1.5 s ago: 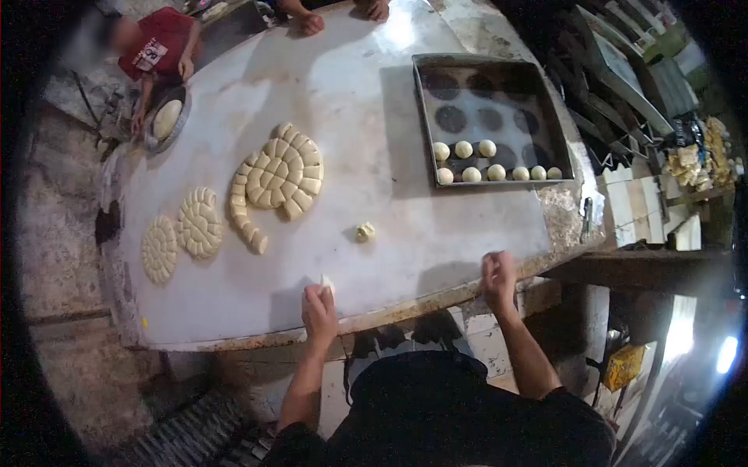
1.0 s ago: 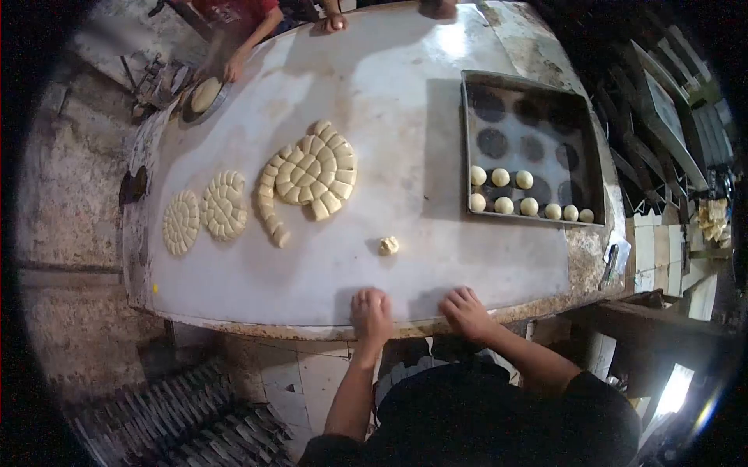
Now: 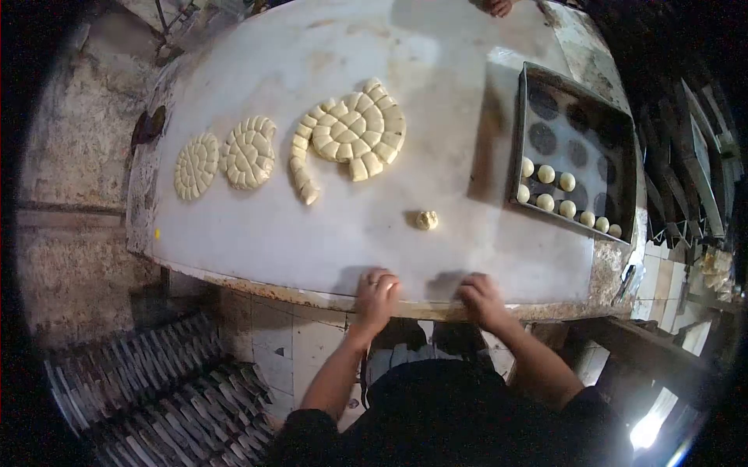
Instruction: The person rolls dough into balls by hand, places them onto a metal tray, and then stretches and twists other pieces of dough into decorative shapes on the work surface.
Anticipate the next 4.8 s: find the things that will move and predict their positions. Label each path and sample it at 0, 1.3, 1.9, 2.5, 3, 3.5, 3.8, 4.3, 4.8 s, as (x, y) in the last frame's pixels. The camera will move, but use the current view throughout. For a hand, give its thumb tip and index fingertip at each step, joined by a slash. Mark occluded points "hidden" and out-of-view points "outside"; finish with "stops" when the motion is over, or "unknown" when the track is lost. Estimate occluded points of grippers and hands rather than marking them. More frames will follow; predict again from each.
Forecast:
small irregular dough lump: (427, 219) (417, 234) stops
pale dough ball: (378, 284) hidden (387, 276) (346, 268) (340, 250) (344, 288) (345, 288) (545, 276) (592, 190)
pale dough ball: (473, 290) hidden (513, 294) (515, 268) (526, 261) (510, 265) (513, 283) (608, 197) (604, 200)
left hand: (392, 281)/(390, 278) (395, 265)/(417, 231) (399, 282)/(406, 267) (354, 261)/(351, 257) (351, 247)/(349, 246) (358, 292)/(357, 287) (356, 289)/(352, 282) (553, 283)/(548, 270) (594, 204)/(596, 188)
right hand: (463, 297)/(463, 288) (418, 241)/(428, 237) (495, 290)/(503, 290) (504, 273)/(506, 261) (517, 251)/(524, 246) (501, 257)/(504, 258) (504, 284)/(516, 275) (598, 196)/(602, 186) (615, 243)/(621, 236)

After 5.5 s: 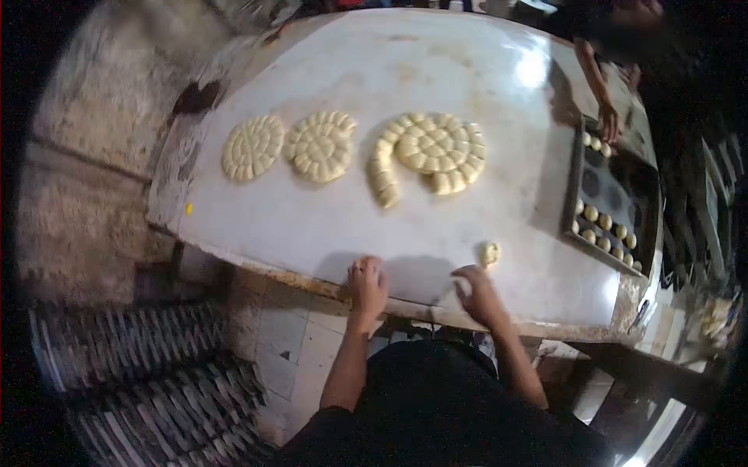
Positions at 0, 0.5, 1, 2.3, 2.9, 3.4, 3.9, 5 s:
pale dough ball: hidden (288, 148) (283, 173) (479, 310) (514, 291) (515, 270) (529, 268) (426, 280)
pale dough ball: hidden hidden hidden (590, 322) (588, 294) (586, 286) (589, 277) (552, 302)
left hand: (381, 274)/(377, 262) (291, 147)/(286, 140) (283, 159)/(287, 161) (488, 304)/(477, 305) (515, 291)/(512, 286) (520, 272)/(521, 265) (531, 269)/(538, 254) (442, 283)/(439, 276)
right hand: (457, 286)/(455, 274) (380, 275)/(371, 249) (383, 278)/(378, 248) (586, 312)/(591, 313) (579, 297)/(584, 284) (576, 287)/(582, 277) (581, 273)/(588, 266) (547, 292)/(554, 288)

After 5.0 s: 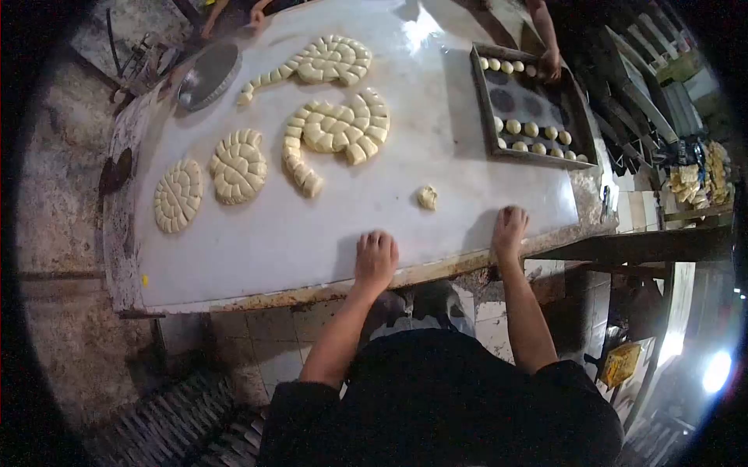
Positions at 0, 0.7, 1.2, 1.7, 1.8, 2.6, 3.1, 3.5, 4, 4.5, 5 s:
pale dough ball: (376, 248) (324, 227) (357, 265) (515, 103) (500, 98) (497, 106) stops
pale dough ball: (511, 222) (537, 200) (564, 186) (576, 137) stops
pale dough ball: hidden hidden hidden hidden hidden (309, 182) (309, 182) (307, 192) (370, 237) (381, 202) (391, 205)
pale dough ball: hidden hidden hidden hidden hidden (316, 190) (316, 190) (318, 200) (412, 253) (478, 192) (468, 202)
left hand: (394, 245)/(388, 240) (334, 216)/(330, 218) (365, 259)/(357, 253) (520, 109)/(517, 96) (507, 108)/(505, 96) (281, 320)/(276, 316) (281, 250)/(270, 240) (285, 250)/(273, 242) (365, 220)/(367, 232) (393, 198)/(387, 194) (402, 197)/(396, 197)
right hand: (501, 214)/(507, 208) (529, 195)/(534, 192) (560, 180)/(559, 174) (578, 159)/(583, 145) (575, 177)/(578, 162) (422, 203)/(423, 185) (320, 211)/(325, 181) (308, 202)/(320, 196) (410, 257)/(414, 237) (467, 195)/(468, 184) (464, 206)/(461, 195)

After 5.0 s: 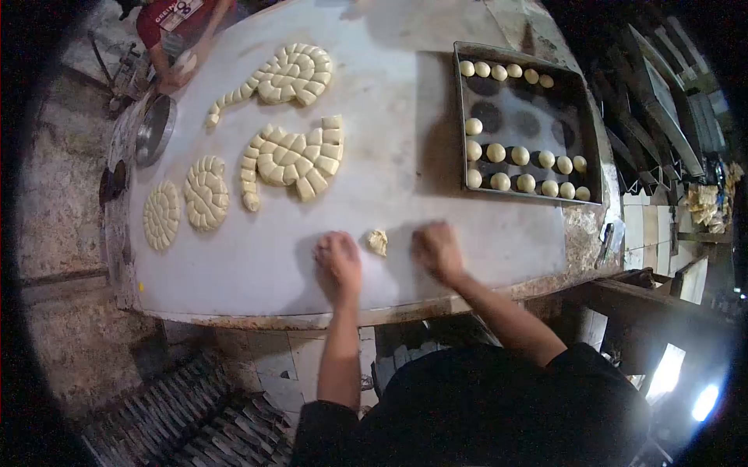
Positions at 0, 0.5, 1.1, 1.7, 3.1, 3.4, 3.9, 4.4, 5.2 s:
pale dough ball: (335, 250) (344, 267) (322, 303) (306, 306) (496, 131) stops
pale dough ball: (431, 242) (425, 256) (440, 278) (446, 276) (517, 129) stops
soft dough piece: hidden hidden hidden hidden hidden hidden (181, 185) (181, 179) (224, 342)
left hand: (348, 242)/(342, 241) (354, 261)/(351, 259) (336, 305)/(332, 302) (312, 306)/(313, 299) (372, 213)/(356, 188) (265, 299)/(248, 284) (207, 242)/(200, 236) (185, 175)/(183, 169) (217, 338)/(221, 336)
right hand: (425, 247)/(422, 235) (413, 265)/(413, 253) (427, 281)/(428, 275) (438, 280)/(444, 267) (462, 228)/(468, 213) (416, 250)/(422, 229) (309, 305)/(303, 288) (283, 292)/(278, 262) (288, 291)/(278, 266)

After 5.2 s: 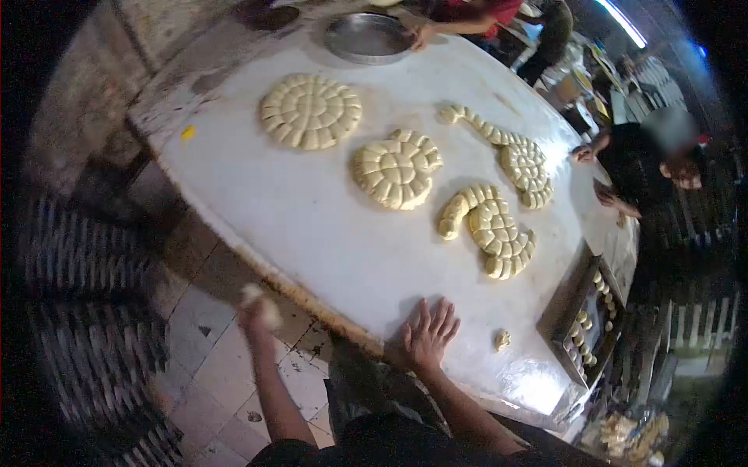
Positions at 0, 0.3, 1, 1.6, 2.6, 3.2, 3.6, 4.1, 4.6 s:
soft dough piece: (262, 307) (430, 384) (490, 425) (339, 381) (481, 321) (478, 342) (469, 322) (456, 323) (449, 326)
soft dough piece: hidden hidden hidden (411, 416) (525, 357) (501, 365) (520, 349) (514, 353) (512, 360)
left hand: (257, 296)/(250, 290) (444, 395)/(428, 373) (483, 410)/(478, 392) (345, 363)/(332, 364) (489, 316)/(482, 314) (485, 338)/(483, 335) (474, 317)/(470, 314) (463, 314)/(460, 312) (459, 325)/(458, 320)
right hand: (407, 325)/(426, 302) (440, 355)/(418, 359) (494, 435)/(490, 419) (407, 420)/(404, 407) (515, 358)/(525, 349) (493, 368)/(499, 360) (510, 347)/(515, 345) (504, 354)/(511, 347) (506, 357)/(517, 347)

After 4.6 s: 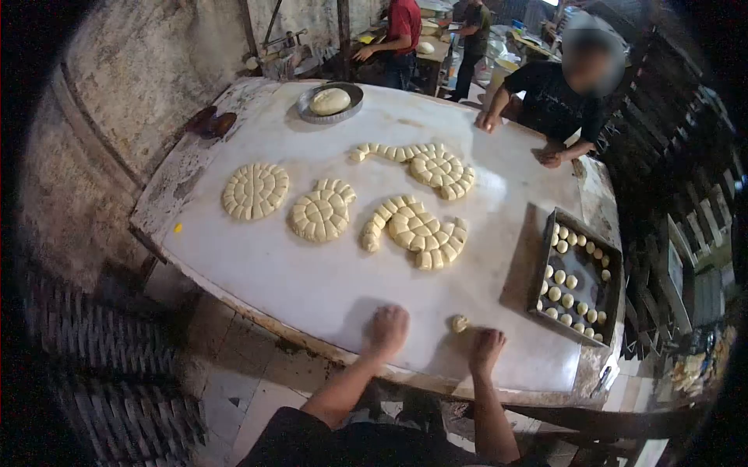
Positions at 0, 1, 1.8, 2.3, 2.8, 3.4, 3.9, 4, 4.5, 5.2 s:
soft dough piece: (389, 321) (313, 337) (432, 341) (487, 361) (376, 360) (364, 331) (416, 302) (431, 314) (420, 312) (392, 348)
soft dough piece: (487, 343) hidden (475, 396) (527, 377) (413, 395) (437, 357) (517, 345) (499, 334) (498, 332) (511, 370)
left hand: (403, 319)/(400, 315) (321, 330)/(329, 334) (450, 345)/(441, 340) (494, 368)/(493, 363) (389, 361)/(385, 356) (373, 325)/(375, 323) (432, 305)/(429, 298) (447, 313)/(442, 311) (435, 307)/(429, 306) (407, 353)/(407, 350)
right hand: (479, 342)/(488, 330) (362, 334)/(364, 328) (472, 401)/(461, 387) (517, 382)/(524, 369) (415, 393)/(408, 397) (427, 350)/(436, 344) (506, 337)/(512, 333) (489, 328)/(494, 324) (487, 329)/(490, 325) (502, 367)/(506, 360)

